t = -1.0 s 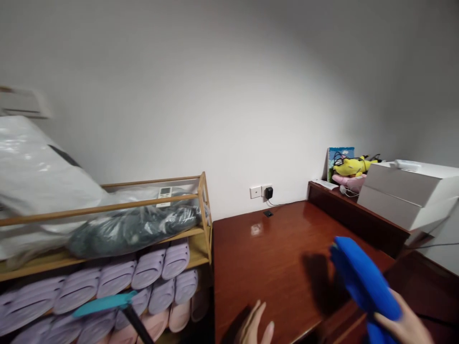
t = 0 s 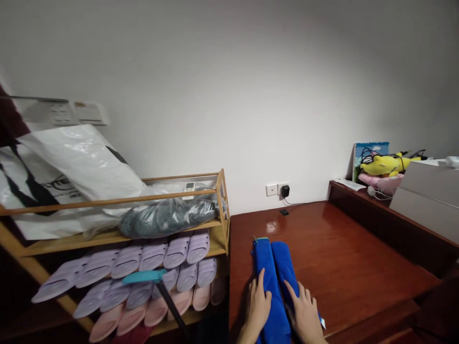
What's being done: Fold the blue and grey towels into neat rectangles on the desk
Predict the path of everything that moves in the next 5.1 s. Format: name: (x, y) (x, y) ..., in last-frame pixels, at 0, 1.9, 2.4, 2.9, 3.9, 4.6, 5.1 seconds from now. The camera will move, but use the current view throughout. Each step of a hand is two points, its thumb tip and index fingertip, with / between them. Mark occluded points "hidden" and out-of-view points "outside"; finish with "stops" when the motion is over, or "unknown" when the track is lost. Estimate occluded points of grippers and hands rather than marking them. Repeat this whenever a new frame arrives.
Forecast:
blue towel with white tag: (287, 285) hidden (259, 296) (273, 313) (278, 321) (282, 315) (282, 315)
rolled blue towel with green end: (268, 287) (342, 239) (353, 236) stops
right hand: (292, 303)/(286, 281) (351, 264)/(344, 252) (285, 292)/(279, 284) (278, 300)/(271, 314) (290, 336)/(284, 321) (312, 300)/(299, 287) (292, 308)/(294, 290)

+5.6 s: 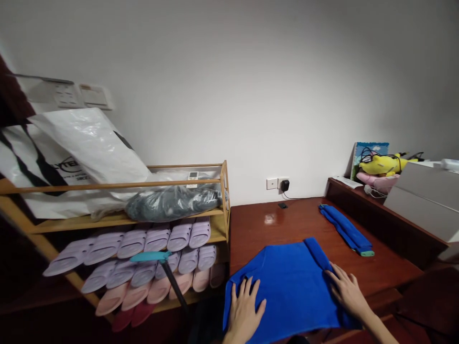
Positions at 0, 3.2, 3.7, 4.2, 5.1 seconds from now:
blue towel with white tag: (288, 290) (307, 279) (308, 281) (308, 278) (300, 268)
right hand: (332, 284)/(325, 272) (327, 263)/(329, 252) (352, 266)/(351, 256) (370, 265)/(373, 258) (337, 240)/(343, 235)

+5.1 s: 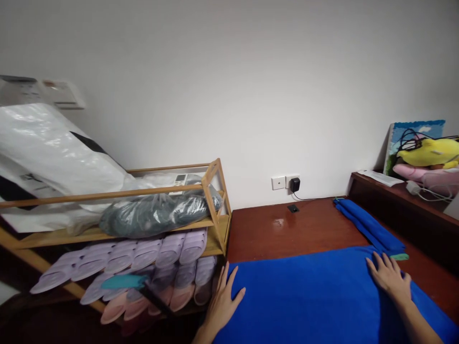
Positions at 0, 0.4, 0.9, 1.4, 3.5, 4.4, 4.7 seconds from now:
blue towel with white tag: (316, 301) (311, 295) (314, 300) (321, 309) (321, 305) (315, 291) (316, 302)
left hand: (239, 287)/(236, 266) (235, 276)/(235, 263) (245, 282)/(240, 263) (254, 341)/(253, 309) (232, 338)/(232, 308) (238, 305)/(237, 282) (257, 335)/(256, 302)

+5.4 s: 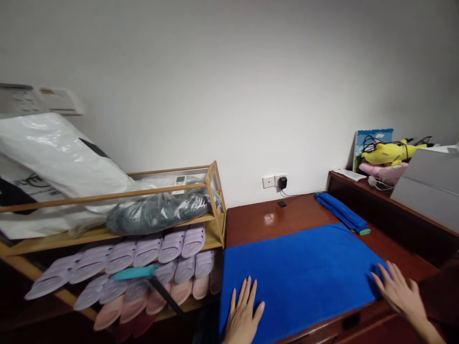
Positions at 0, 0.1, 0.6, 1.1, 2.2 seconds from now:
left hand: (260, 302)/(256, 280) (255, 289)/(250, 270) (252, 291)/(247, 271) (247, 283)/(243, 266) (237, 270)/(234, 256)
right hand: (376, 280)/(371, 268) (329, 273)/(326, 257) (322, 274)/(322, 257) unknown

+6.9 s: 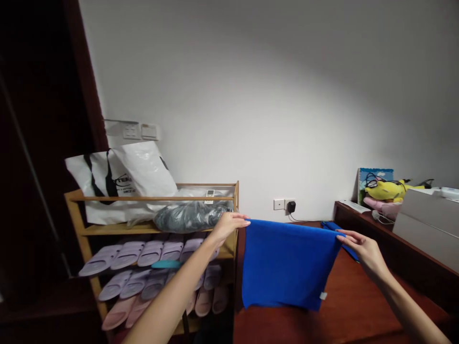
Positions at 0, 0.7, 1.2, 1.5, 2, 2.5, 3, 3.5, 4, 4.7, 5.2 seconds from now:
blue towel with white tag: (285, 265) (279, 277) (280, 271) (284, 273) (288, 278) (293, 302) (282, 295) (277, 288) (278, 291) stops
left hand: (251, 224)/(250, 221) (236, 231)/(234, 227) (237, 233)/(237, 231) (241, 242)/(238, 243) (238, 240)/(234, 243) (238, 250)/(236, 243) (252, 244)/(249, 245) (251, 251)/(249, 251) (269, 268)/(268, 257) (269, 283)/(263, 268) (272, 284)/(270, 268)
right hand: (339, 237)/(336, 231) (336, 238)/(331, 237) (331, 239)/(328, 234) (333, 239)/(333, 235) (351, 242)/(353, 241) (355, 247)/(352, 242) (313, 246)/(314, 249) (301, 256)/(300, 257) (275, 267)/(277, 258) (281, 281)/(288, 268) (280, 278)/(281, 266)

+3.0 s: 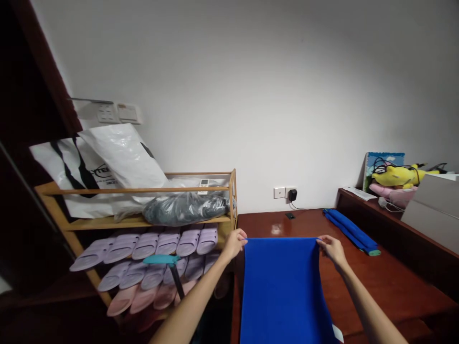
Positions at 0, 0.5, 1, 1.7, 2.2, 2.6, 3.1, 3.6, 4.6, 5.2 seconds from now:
blue towel with white tag: (283, 291) (277, 279) (278, 282) (281, 285) stops
left hand: (251, 238)/(247, 239) (250, 242)/(248, 242) (269, 260)/(268, 248) (269, 275)/(263, 260) (272, 277)/(270, 259) (271, 294)/(269, 273) (269, 294)/(265, 272) (259, 305)/(258, 282) (272, 312)/(267, 288) (271, 287)/(268, 269)
right hand: (317, 239)/(318, 241) (303, 247)/(302, 247) (275, 258)/(277, 249) (281, 272)/(289, 259) (281, 270)/(281, 257) (282, 288)/(285, 270) (289, 286)/(291, 269) (316, 301)/(318, 280) (292, 298)/(294, 282) (285, 287)/(291, 270)

